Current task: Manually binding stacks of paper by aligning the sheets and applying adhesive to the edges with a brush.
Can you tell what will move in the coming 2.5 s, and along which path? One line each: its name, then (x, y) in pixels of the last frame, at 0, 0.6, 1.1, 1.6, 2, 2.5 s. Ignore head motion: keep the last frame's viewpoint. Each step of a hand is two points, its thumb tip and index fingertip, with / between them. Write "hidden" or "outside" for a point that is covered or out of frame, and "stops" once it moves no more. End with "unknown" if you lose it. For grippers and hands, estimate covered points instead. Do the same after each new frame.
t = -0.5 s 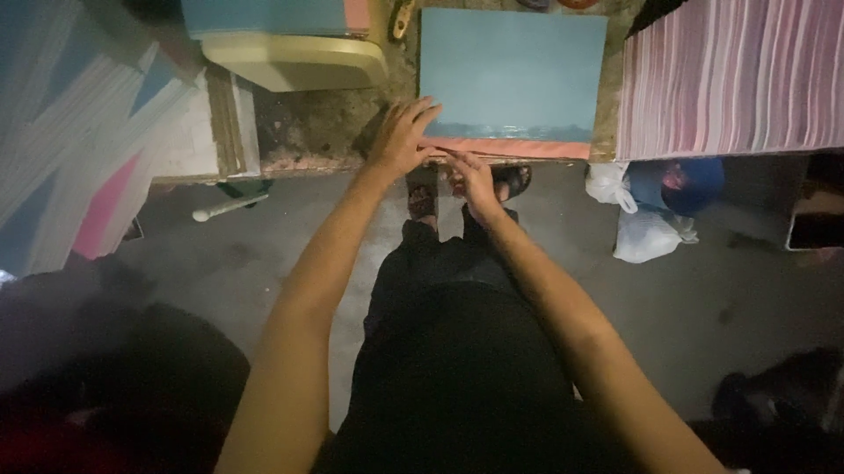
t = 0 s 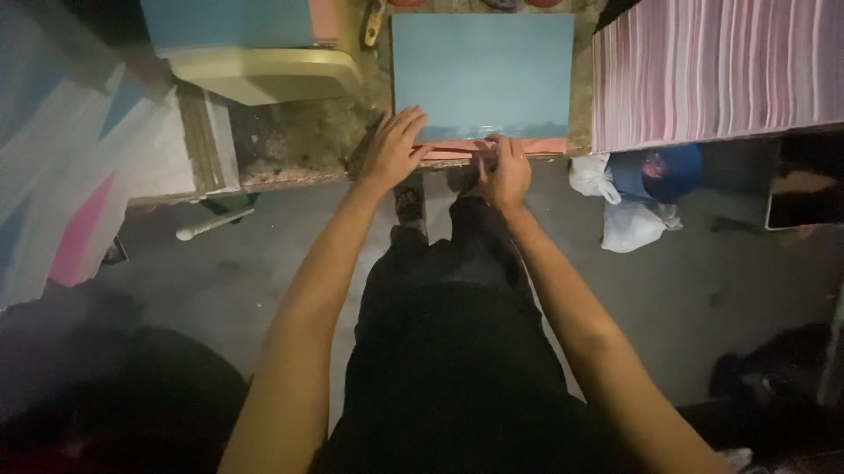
left hand: (432, 148)/(428, 117) (432, 133)/(425, 133) (476, 140)/(478, 107) (488, 138)/(479, 107) (481, 132)/(478, 106) (482, 126)/(479, 107)
right hand: (481, 157)/(491, 140) (509, 140)/(507, 137) (518, 127)/(514, 127) (498, 131)/(500, 125) (499, 115)/(504, 103) (503, 137)/(502, 120)

